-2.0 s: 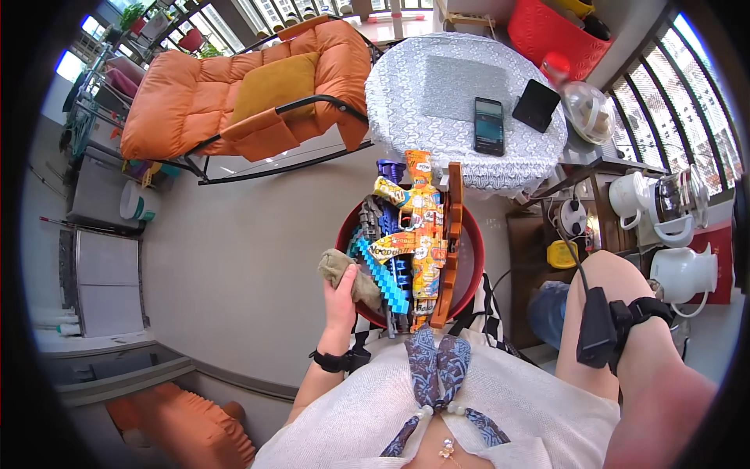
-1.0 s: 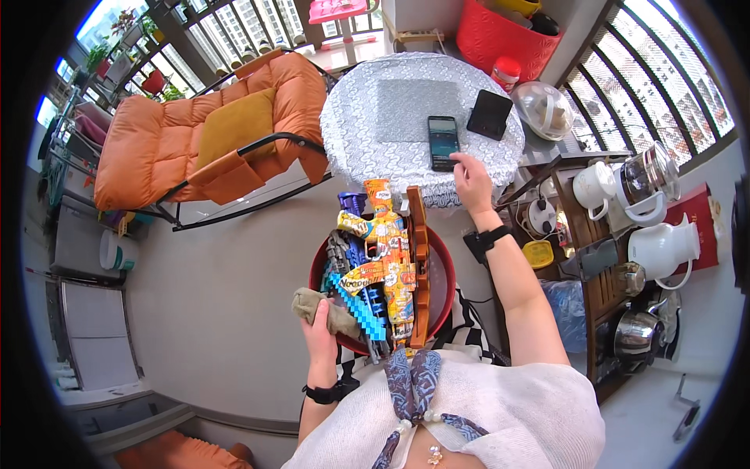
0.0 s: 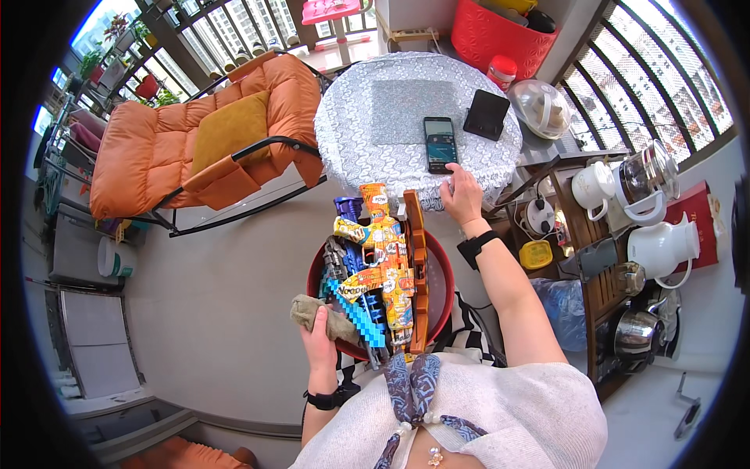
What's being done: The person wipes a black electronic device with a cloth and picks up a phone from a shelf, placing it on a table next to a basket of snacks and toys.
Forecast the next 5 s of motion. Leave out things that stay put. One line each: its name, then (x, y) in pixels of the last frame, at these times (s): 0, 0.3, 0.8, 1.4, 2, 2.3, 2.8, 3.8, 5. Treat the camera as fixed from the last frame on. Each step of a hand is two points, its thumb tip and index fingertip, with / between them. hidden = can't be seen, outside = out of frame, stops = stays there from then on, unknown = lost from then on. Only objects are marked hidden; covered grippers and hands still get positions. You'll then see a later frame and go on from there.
right hand: (446, 179)/(449, 164) (447, 178)/(449, 165) (446, 180)/(450, 167) (447, 179)/(450, 167) (447, 179)/(450, 167) (447, 179)/(450, 168) (447, 180)/(450, 168) (447, 179)/(449, 168) (447, 162)/(452, 148)

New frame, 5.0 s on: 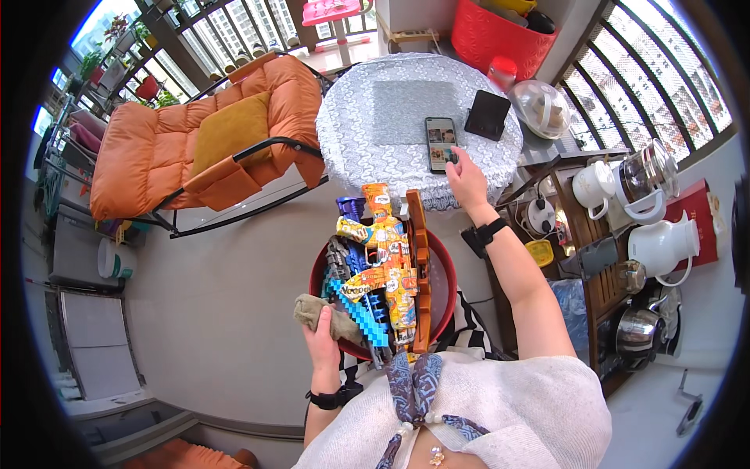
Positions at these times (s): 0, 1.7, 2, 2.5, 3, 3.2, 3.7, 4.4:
right hand: (449, 162)/(454, 148) (433, 180)/(435, 181) stops

